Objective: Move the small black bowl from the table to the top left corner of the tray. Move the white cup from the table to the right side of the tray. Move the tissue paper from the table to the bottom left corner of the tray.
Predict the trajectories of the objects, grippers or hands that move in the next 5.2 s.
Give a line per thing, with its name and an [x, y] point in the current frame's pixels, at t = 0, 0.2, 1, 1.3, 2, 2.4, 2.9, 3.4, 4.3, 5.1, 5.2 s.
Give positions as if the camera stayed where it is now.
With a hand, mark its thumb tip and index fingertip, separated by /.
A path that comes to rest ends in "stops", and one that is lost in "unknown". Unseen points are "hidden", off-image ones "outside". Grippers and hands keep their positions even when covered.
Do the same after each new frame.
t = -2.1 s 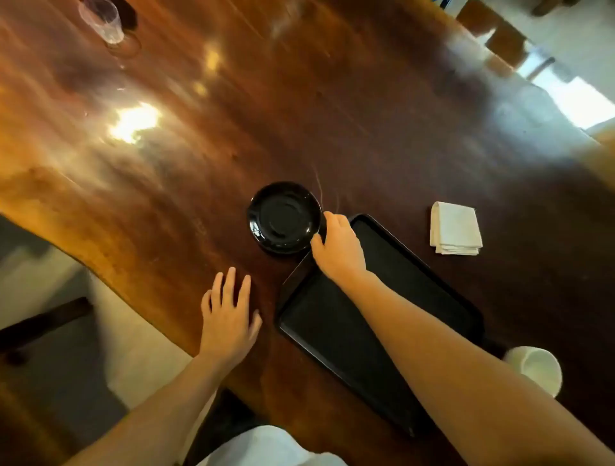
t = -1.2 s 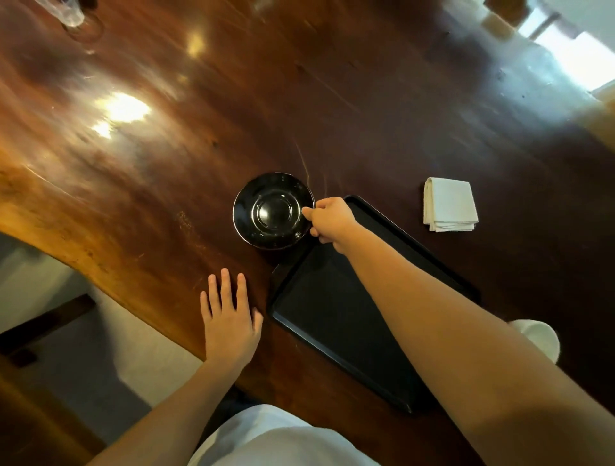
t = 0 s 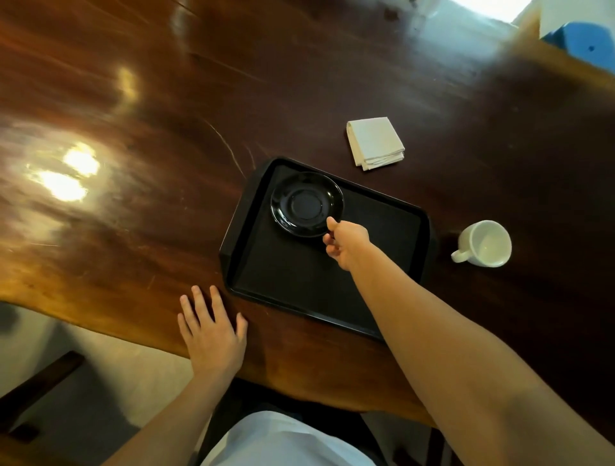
white cup: [485, 244] [485, 244] [485, 244] [485, 244] [485, 244] [485, 246] [474, 228] [410, 224] [381, 230] stops
left hand: [238, 318]/[210, 293] [238, 318]/[209, 293] [242, 316]/[212, 295] [253, 316]/[219, 299] [258, 316]/[224, 302] stops
right hand: [330, 231]/[333, 225] [326, 225]/[330, 223] [383, 249]/[374, 248] [454, 271]/[442, 275] [461, 252]/[450, 256] [467, 257]/[452, 261] [459, 255]/[452, 255] [402, 254]/[394, 255] [364, 255]/[362, 261] [374, 142]/[397, 137] [372, 139]/[397, 134]

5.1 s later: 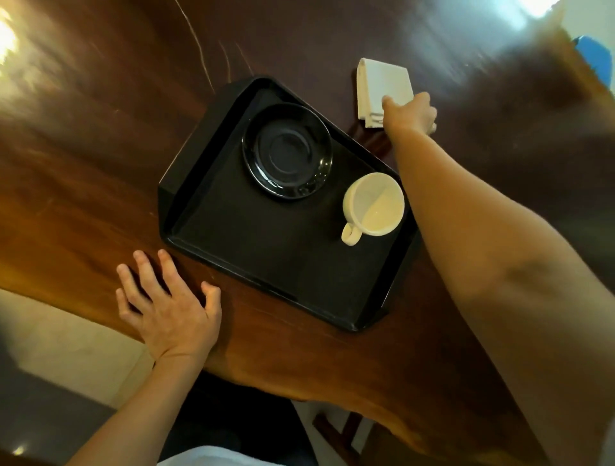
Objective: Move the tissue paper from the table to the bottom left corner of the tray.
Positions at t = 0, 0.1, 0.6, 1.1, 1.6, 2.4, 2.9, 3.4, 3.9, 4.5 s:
small shallow black bowl: [287, 151] [287, 151] [287, 151] [287, 151] [287, 151] [287, 151] [287, 151] [287, 151] [287, 151] [282, 134]
white cup: [373, 205] [373, 205] [373, 205] [373, 205] [373, 205] [374, 203] [394, 200] [413, 207] stops
folded white tissue paper: [383, 92] [383, 92] [381, 96] [344, 132] [309, 257] [298, 252] stops
right hand: [389, 94]/[415, 97] [387, 91]/[415, 94] [379, 115]/[399, 112] [360, 146]/[365, 130] [326, 259]/[327, 243] [353, 236]/[350, 234] [372, 231]/[365, 231] [394, 235]/[388, 240] [317, 195]/[315, 198] [299, 178]/[301, 180]

